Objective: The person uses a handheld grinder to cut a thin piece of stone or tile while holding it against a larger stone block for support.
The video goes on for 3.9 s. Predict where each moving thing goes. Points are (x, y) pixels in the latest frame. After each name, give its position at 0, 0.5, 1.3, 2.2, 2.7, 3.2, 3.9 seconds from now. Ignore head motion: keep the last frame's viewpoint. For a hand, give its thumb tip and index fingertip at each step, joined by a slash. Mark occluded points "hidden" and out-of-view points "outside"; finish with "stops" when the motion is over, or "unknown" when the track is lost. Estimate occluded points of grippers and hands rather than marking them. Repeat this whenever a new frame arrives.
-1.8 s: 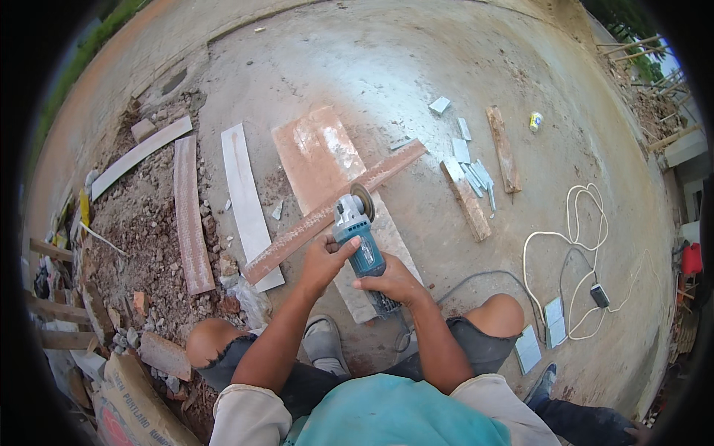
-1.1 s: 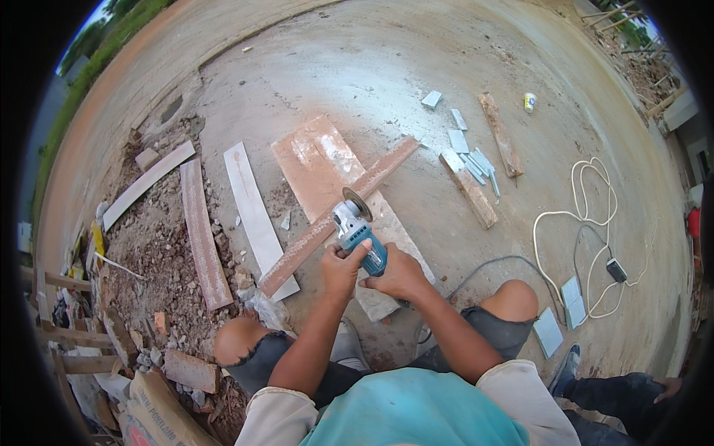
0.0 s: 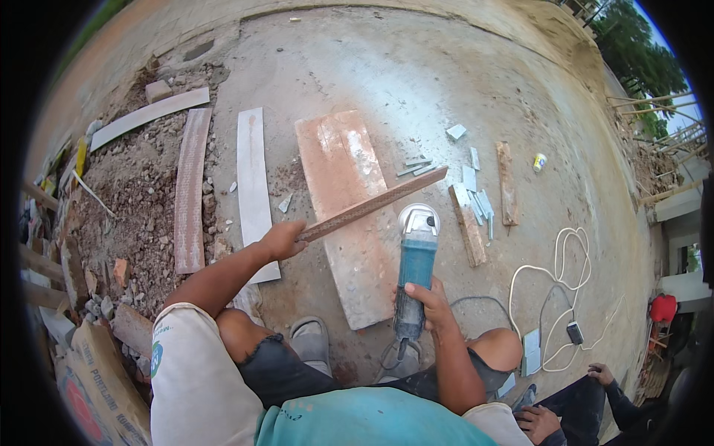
teal angle grinder: (416, 268) (383, 278) (364, 280) (367, 280) (381, 274) (394, 268) (393, 267)
long narrow tile strip: (355, 213) (360, 229) (368, 226) (371, 224) (352, 231) (349, 233) (346, 233)
left hand: (305, 247)/(299, 234) (301, 252)/(300, 243) (300, 252)/(301, 246) (299, 252)/(297, 245) (284, 258)/(283, 250) (281, 260)/(280, 251) (276, 261)/(272, 252)
right hand: (408, 286)/(403, 281) (378, 296)/(373, 290) (358, 299)/(356, 292) (365, 296)/(359, 294) (378, 286)/(369, 289) (392, 278)/(380, 283) (392, 277)/(378, 283)

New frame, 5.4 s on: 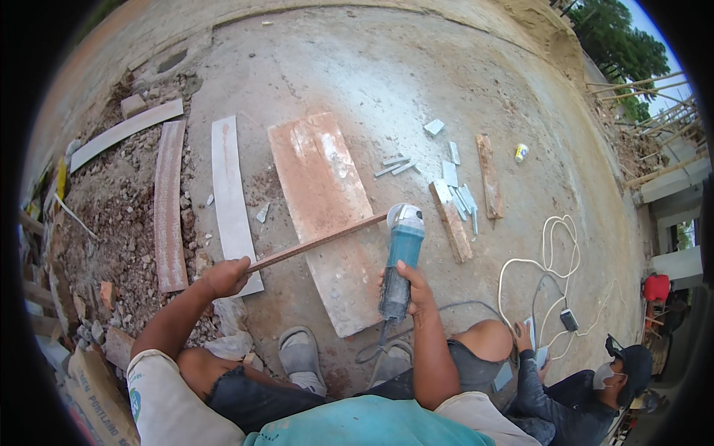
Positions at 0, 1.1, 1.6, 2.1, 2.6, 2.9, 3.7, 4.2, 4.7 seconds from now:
teal angle grinder: (403, 256) (397, 259) (411, 253) (414, 252) (407, 257) (406, 259) (372, 274) (393, 261) (427, 248)
right hand: (401, 262)/(386, 271) (395, 268)/(380, 275) (410, 257)/(393, 266) (413, 260)/(397, 267) (405, 266)/(389, 273) (406, 266)/(389, 274) (370, 288)/(361, 288) (390, 270)/(377, 274) (424, 249)/(406, 255)

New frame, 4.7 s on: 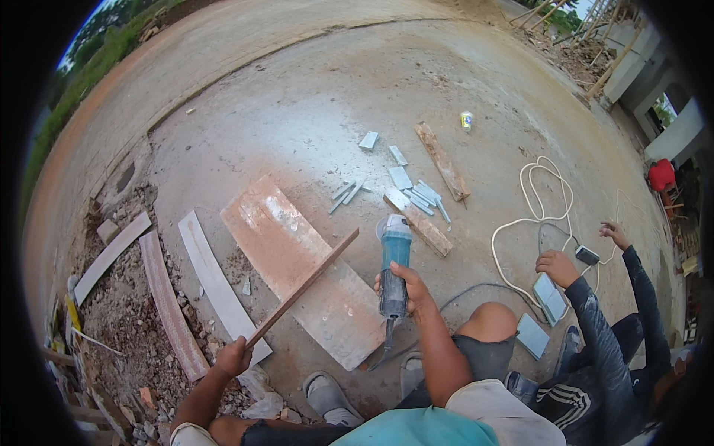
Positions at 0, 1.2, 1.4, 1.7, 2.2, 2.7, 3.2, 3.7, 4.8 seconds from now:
teal angle grinder: (395, 262) (412, 273) (414, 271) (412, 271) (416, 272) (420, 274) (422, 274) (417, 278) (400, 281)
long narrow tile strip: (299, 290) (282, 270) (287, 269) (287, 267) (299, 259) (297, 259) (277, 272) (285, 278) (328, 255)
left hand: (250, 350)/(242, 347) (308, 294)/(288, 287) (318, 287)/(285, 266) (289, 278)/(288, 265) (269, 247)/(277, 233) (315, 255)/(278, 246) (284, 275)/(262, 269) (333, 318)/(297, 320) (289, 314)/(280, 309)
right hand: (391, 265)/(379, 276) (409, 285)/(397, 290) (413, 282)/(398, 291) (412, 281)/(397, 289) (417, 284)/(401, 291) (422, 285)/(405, 293) (423, 288)/(407, 294) (418, 292)/(401, 300) (402, 295)/(387, 302)

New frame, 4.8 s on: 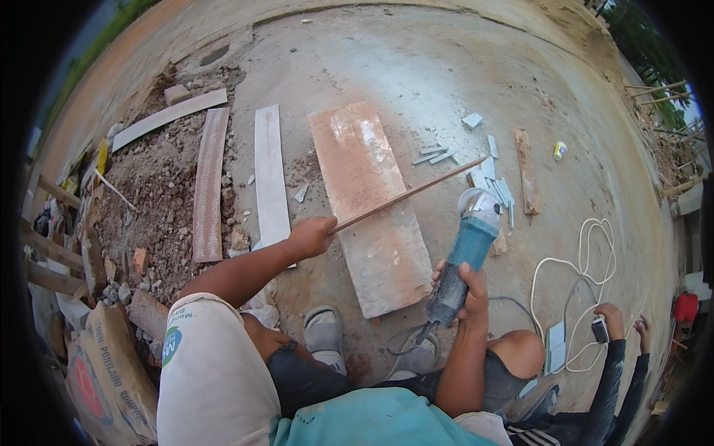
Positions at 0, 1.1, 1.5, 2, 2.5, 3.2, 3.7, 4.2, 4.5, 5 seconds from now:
teal angle grinder: (467, 250) (354, 270) (334, 278) (328, 279) (328, 280) (350, 276) (346, 277) (328, 281) (343, 276) (365, 267)
long narrow tile strip: (399, 198) (384, 206) (378, 208) (375, 209) (374, 209) (377, 208) (381, 207) stops
left hand: (333, 237)/(327, 228) (320, 250)/(314, 248) (318, 250)/(315, 244) (316, 251)/(314, 247) (317, 250)/(315, 246) (322, 250)/(312, 250) stops
right hand: (466, 263)/(444, 265) (356, 294)/(351, 289) (334, 300)/(334, 294) (327, 301)/(331, 295) (326, 301)/(331, 297) (346, 294)/(349, 291) (343, 297)/(345, 291) (323, 302)/(330, 295) (338, 296)/(342, 291) (361, 285)/(362, 281)

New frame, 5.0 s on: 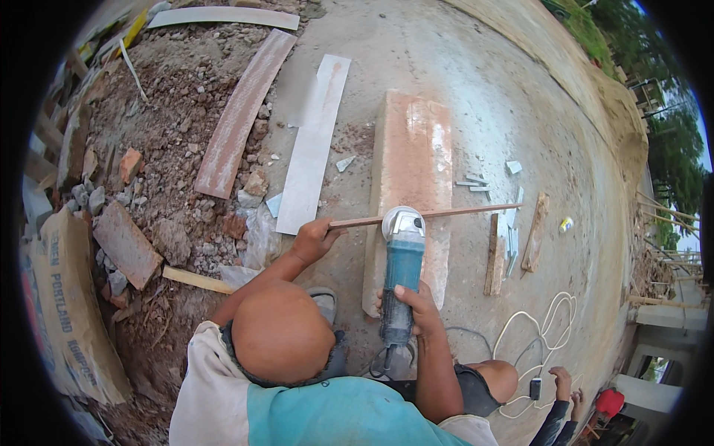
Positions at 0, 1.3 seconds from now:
teal angle grinder: (403, 271) (378, 276)
long narrow tile strip: (426, 215) (411, 214)
left hand: (344, 232)/(335, 228) (322, 234)/(318, 230)
right hand: (396, 289)/(390, 283) (374, 302)/(366, 290)

